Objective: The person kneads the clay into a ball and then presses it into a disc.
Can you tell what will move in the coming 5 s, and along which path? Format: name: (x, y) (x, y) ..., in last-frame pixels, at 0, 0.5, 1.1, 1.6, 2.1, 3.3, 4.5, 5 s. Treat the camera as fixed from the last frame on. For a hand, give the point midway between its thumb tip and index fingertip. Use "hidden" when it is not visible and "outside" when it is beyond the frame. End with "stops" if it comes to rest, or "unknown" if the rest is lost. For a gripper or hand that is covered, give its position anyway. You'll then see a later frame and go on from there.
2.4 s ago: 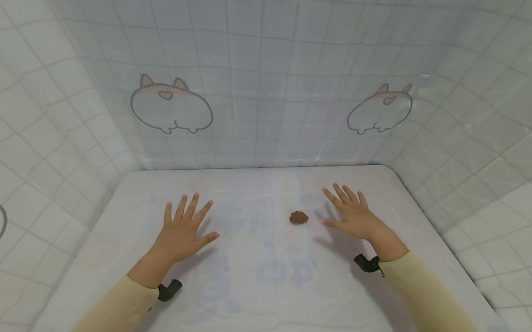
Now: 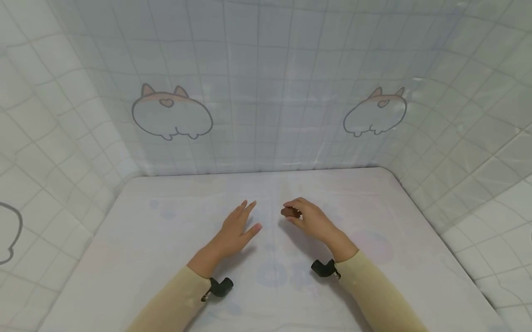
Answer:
brown clay lump: (290, 212) (278, 205) (261, 211) (256, 215) (261, 216) (268, 219) (263, 215) (270, 214)
left hand: (250, 214) (253, 199) (239, 187) (239, 189) (246, 191) (248, 184) (243, 172) (257, 181)
right hand: (278, 215) (266, 206) (249, 213) (245, 213) (263, 172) (276, 181) (263, 186) (275, 173)

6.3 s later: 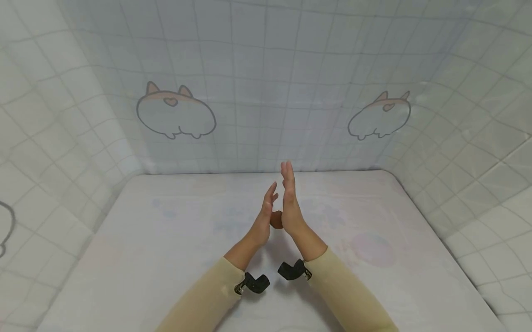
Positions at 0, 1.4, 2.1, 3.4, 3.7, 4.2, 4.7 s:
brown clay lump: (277, 219) (278, 222) (267, 219) (269, 222) (266, 224) (275, 224) (273, 221)
left hand: (264, 191) (265, 195) (251, 180) (253, 186) (248, 181) (265, 193) (258, 192)
right hand: (283, 176) (284, 179) (267, 195) (268, 194) (266, 200) (276, 186) (271, 185)

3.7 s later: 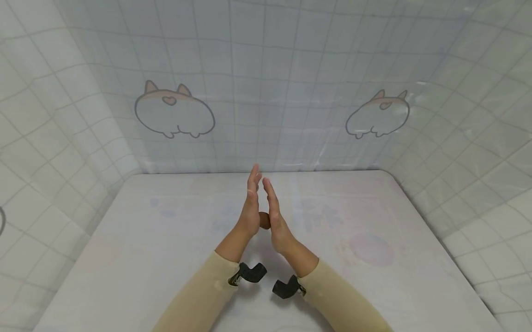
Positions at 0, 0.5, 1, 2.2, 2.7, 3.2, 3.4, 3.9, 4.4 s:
brown clay lump: (264, 220) (273, 221) (271, 218) (278, 220) (271, 221) (266, 218) (267, 218) (275, 221) (270, 219)
left hand: (246, 177) (263, 190) (256, 189) (266, 193) (256, 187) (245, 177) (253, 179) (266, 192) (254, 187)
right hand: (264, 197) (274, 182) (270, 182) (281, 176) (272, 184) (266, 194) (271, 191) (276, 176) (267, 183)

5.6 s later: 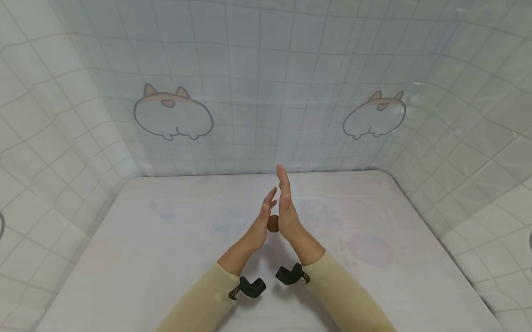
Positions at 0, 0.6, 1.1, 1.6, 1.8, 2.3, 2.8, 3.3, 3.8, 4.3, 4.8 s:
brown clay lump: (274, 223) (268, 223) (263, 226) (267, 228) (271, 229) (267, 228) (264, 229) (270, 229) (268, 230) stops
left hand: (263, 194) (251, 191) (236, 184) (256, 191) (260, 195) (248, 191) (246, 189) (259, 198) (252, 199) (244, 194) (249, 193)
right hand: (277, 180) (264, 189) (258, 202) (267, 196) (271, 189) (263, 194) (264, 201) (272, 188) (263, 190) (258, 200) (266, 197)

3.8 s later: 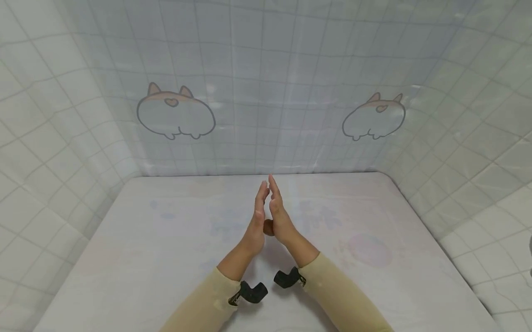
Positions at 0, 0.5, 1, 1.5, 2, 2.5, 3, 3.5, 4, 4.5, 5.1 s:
left hand: (254, 196) (246, 191) (251, 191) (258, 196) (247, 187) (242, 184) (256, 192) (262, 197) (248, 189) (248, 189) (256, 196)
right hand: (264, 188) (260, 197) (268, 194) (270, 185) (261, 191) (259, 203) (269, 190) (271, 184) (260, 192) (269, 196) (270, 184)

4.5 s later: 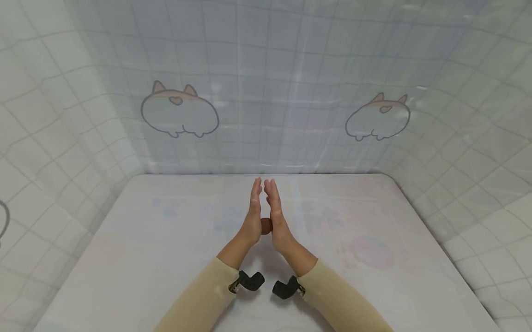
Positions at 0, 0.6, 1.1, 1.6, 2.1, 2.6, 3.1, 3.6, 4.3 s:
left hand: (249, 188) (257, 195) (244, 187) (247, 186) (263, 196) (254, 193) (242, 183) (255, 187) (248, 187)
right hand: (269, 195) (271, 183) (259, 197) (271, 193) (280, 177) (270, 184) (263, 194) (266, 189) (263, 187)

